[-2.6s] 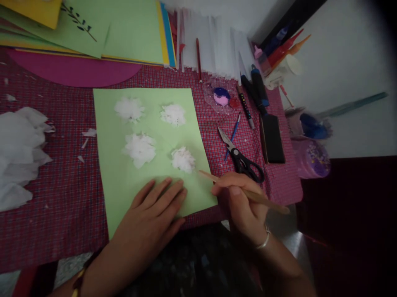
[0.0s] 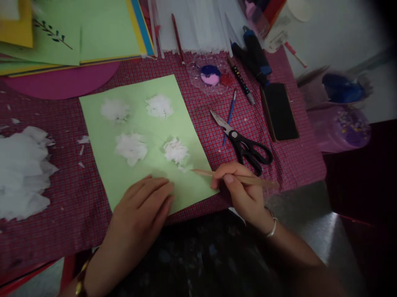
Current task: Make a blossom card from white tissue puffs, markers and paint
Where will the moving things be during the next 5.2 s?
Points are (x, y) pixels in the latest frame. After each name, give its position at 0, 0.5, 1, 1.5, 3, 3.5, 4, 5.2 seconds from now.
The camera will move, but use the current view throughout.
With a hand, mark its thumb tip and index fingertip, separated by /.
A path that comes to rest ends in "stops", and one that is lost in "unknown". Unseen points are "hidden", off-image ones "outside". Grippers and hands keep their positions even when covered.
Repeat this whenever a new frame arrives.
wooden sculpting stick: (236, 177) (237, 178) (201, 190) (191, 206) (194, 229) (194, 214) (234, 196) (218, 179)
small white tissue piece: (185, 168) (177, 180) (167, 195) (172, 212) (174, 219) (173, 214) (134, 204) (176, 155)
left hand: (169, 199)/(176, 186) (163, 174)/(166, 177) (170, 192)/(167, 193) (170, 215)/(166, 208) (169, 217)/(170, 227) (178, 216)/(176, 212) (141, 207)/(129, 214) (171, 163)/(177, 154)
right hand: (224, 175)/(214, 179) (224, 177)/(215, 180) (184, 194)/(183, 191) (175, 218)/(181, 208) (181, 228)/(178, 243) (176, 224)/(187, 220) (216, 193)/(212, 193) (206, 176)/(199, 177)

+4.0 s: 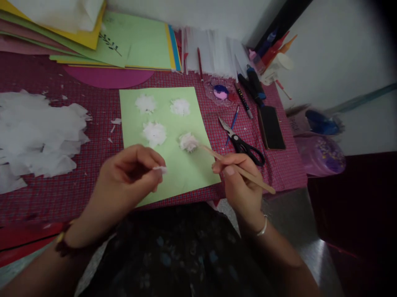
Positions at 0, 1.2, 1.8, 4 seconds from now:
wooden sculpting stick: (239, 169) (224, 164) (216, 172) (219, 159)
small white tissue piece: (159, 169) (190, 145) (189, 145) (182, 161)
left hand: (168, 169)/(160, 171) (185, 150)/(191, 144) (183, 149)/(190, 144) (177, 161)/(177, 165)
right hand: (225, 168)/(222, 166) (215, 161)/(209, 161) (209, 170)/(203, 171) (221, 173)/(213, 170)

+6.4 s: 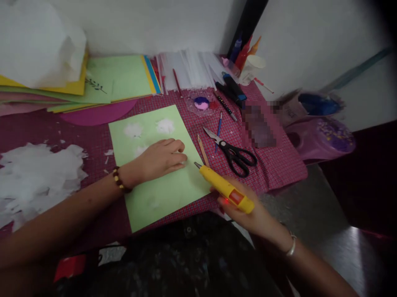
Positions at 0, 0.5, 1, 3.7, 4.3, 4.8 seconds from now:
yellow hot glue gun: (226, 189) (207, 197) (206, 193) outside hidden hidden
left hand: (183, 165)/(184, 162) (183, 156)/(182, 160) (183, 154)/(182, 160) unknown
right hand: (218, 199)/(214, 189) (201, 192)/(199, 191) (197, 187)/(202, 191) (221, 128)/(228, 129) (197, 240)/(188, 232) (195, 255)/(178, 240)

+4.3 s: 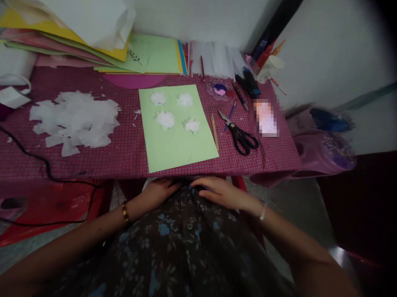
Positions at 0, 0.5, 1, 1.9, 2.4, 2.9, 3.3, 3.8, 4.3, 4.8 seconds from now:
wooden sculpting stick: (215, 134) (215, 134) (215, 134) (229, 133) (222, 132) (218, 134) (218, 133) (216, 132) (218, 133) (220, 132)
left hand: (170, 189)/(183, 185) (166, 191)/(173, 190) (173, 141)/(169, 149) (187, 129)/(184, 132) (190, 134)/(189, 133) (190, 132)/(189, 131) (187, 129)/(189, 125) (184, 130)/(189, 122) (188, 130)/(193, 124) (188, 128)/(191, 125)
right hand: (198, 189)/(191, 185) (195, 198)/(182, 187) (212, 146)/(205, 144) (226, 130)/(225, 129) (225, 123)/(221, 129) (217, 127)/(214, 131) (215, 127)/(211, 130) (214, 128)/(210, 130) (217, 127)/(212, 130) (226, 126)/(220, 130)

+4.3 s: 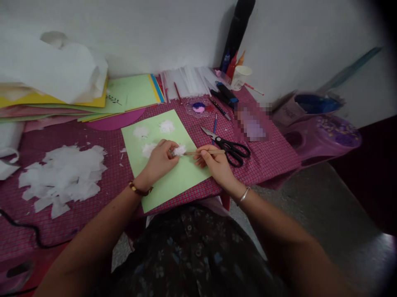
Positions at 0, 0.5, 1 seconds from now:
wooden sculpting stick: (205, 153) (207, 151) (221, 145)
left hand: (176, 157)/(179, 149) (176, 154)/(178, 151) (159, 150)/(160, 138)
right hand: (201, 150)/(197, 152) (209, 146)/(206, 150) (228, 143)/(223, 145)

